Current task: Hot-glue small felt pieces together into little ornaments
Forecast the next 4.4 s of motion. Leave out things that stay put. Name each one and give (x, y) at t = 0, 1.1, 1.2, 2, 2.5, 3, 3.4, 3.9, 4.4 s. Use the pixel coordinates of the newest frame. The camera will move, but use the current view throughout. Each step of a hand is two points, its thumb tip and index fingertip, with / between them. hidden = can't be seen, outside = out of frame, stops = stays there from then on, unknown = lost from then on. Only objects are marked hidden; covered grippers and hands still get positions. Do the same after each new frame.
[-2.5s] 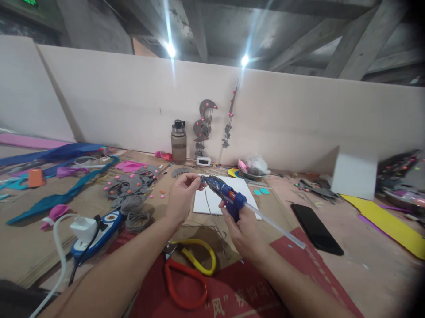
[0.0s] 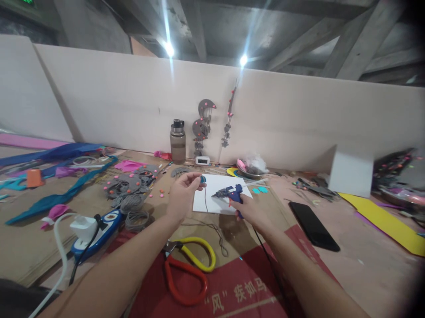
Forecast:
teal felt piece on gray cord: (203, 179) (219, 194) (219, 194) (223, 198) (226, 201) (227, 200) (223, 202) stops
left hand: (202, 177)/(201, 176) (216, 193)/(217, 193) (217, 194)/(218, 194) (222, 197)/(222, 199) (228, 202)/(228, 202) (225, 200)/(226, 198) (225, 202)/(224, 204) (219, 196)/(218, 200) (222, 198)/(221, 201)
right hand: (230, 200)/(234, 203) (224, 197)/(224, 199) (225, 196)/(225, 199) (227, 197)/(226, 200) (229, 198)/(228, 202) (231, 196)/(232, 200) (228, 201)/(226, 204) (225, 200)/(225, 203) (226, 198)/(224, 199)

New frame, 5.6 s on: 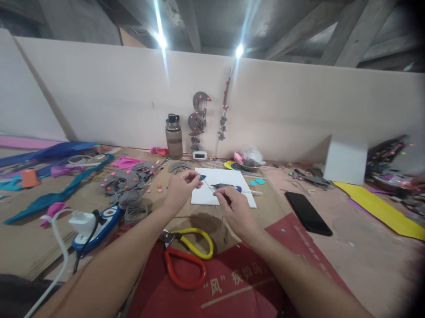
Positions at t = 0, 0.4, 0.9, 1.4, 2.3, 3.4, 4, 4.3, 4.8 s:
blue hot glue gun: (227, 187) (227, 187) (227, 187) (227, 187) (227, 187) (232, 196) (232, 178) (225, 185) (222, 187)
teal felt piece on gray cord: (203, 178) (185, 168) (184, 166) (196, 171) (221, 191) (202, 173) stops
left hand: (201, 176)/(200, 177) (184, 166)/(184, 168) (183, 166)/(182, 167) (194, 170)/(194, 172) (221, 192)/(221, 192) (199, 174)/(199, 173) (199, 173)/(199, 174) (197, 171)/(197, 172) (197, 172)/(198, 170)
right hand: (219, 195)/(215, 197) (207, 214)/(202, 214) (193, 257)/(200, 258) (219, 192)/(218, 188) (224, 190)/(223, 191) (234, 196)/(240, 198) (230, 188)/(230, 177) (225, 194)/(221, 186) (223, 196)/(219, 190)

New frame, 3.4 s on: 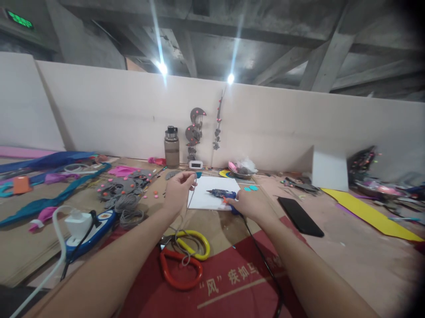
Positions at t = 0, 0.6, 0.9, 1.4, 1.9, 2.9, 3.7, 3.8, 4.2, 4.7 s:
blue hot glue gun: (226, 195) (226, 174) (220, 177) (218, 178) (218, 179) (218, 179) (225, 175) (226, 174) (224, 175) (223, 176)
right hand: (229, 199)/(235, 202) (225, 188)/(225, 179) (220, 193)/(216, 186) (218, 194)/(215, 190) (219, 195)/(215, 190) (217, 194)/(215, 186) unknown

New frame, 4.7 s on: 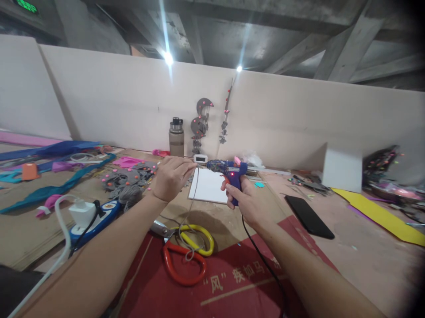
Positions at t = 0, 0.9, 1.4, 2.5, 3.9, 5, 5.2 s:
blue hot glue gun: (231, 170) (230, 171) (232, 171) (234, 172) (226, 184) stops
teal felt piece on gray cord: (201, 166) (199, 165) (200, 165) (199, 164) (215, 183) (220, 185) (221, 185)
left hand: (194, 170)/(197, 166) (193, 167)/(195, 164) (195, 166)/(197, 166) (196, 164)/(196, 168) (211, 180)/(212, 180) (217, 182)/(216, 184) (219, 183)/(218, 183)

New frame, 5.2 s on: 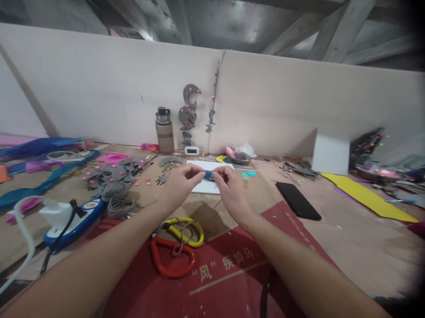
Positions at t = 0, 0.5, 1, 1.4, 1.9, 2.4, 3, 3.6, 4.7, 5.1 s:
teal felt piece on gray cord: (209, 176) (211, 177) (211, 177) (211, 178) (209, 180) (207, 180) (207, 180) (211, 181) (209, 186) (209, 189)
left hand: (206, 174)/(205, 174) (208, 175)/(209, 177) (206, 176)/(209, 177) (207, 177)/(209, 180) (206, 177)/(207, 182) (203, 177)/(204, 183) (204, 176)/(204, 182) (203, 170)/(208, 180) (207, 181)/(211, 183) (207, 186)/(210, 189)
right hand: (216, 173)/(213, 175) (217, 173)/(215, 176) (217, 172)/(217, 177) (218, 171)/(219, 178) (215, 173)/(218, 182) (213, 174)/(218, 184) (213, 174)/(214, 182) (216, 173)/(218, 180) (212, 180)/(214, 185) (211, 183)/(212, 187)

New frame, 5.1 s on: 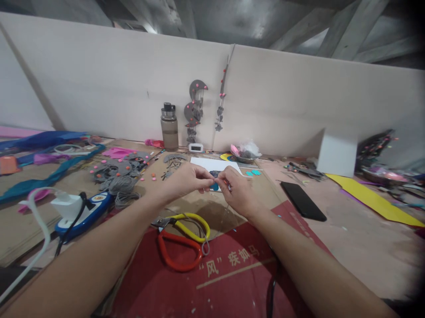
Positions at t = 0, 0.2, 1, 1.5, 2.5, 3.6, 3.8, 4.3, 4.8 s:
teal felt piece on gray cord: (216, 186) (214, 186) (214, 181) (212, 181) (203, 172) (214, 177) (214, 177) (213, 181) (210, 184)
left hand: (214, 183)/(216, 186) (212, 183)/(213, 185) (213, 177)/(215, 181) (211, 178)/(212, 182) (201, 168)/(201, 173) (210, 175)/(211, 178) (210, 177)/(211, 179) stops
right hand: (218, 180)/(218, 184) (218, 177)/(218, 185) (218, 178)/(218, 181) (216, 179)/(216, 181) (215, 180)/(214, 180) (216, 177)/(219, 175) (219, 178)/(217, 175) (218, 181)/(216, 183) (216, 181)/(217, 186)

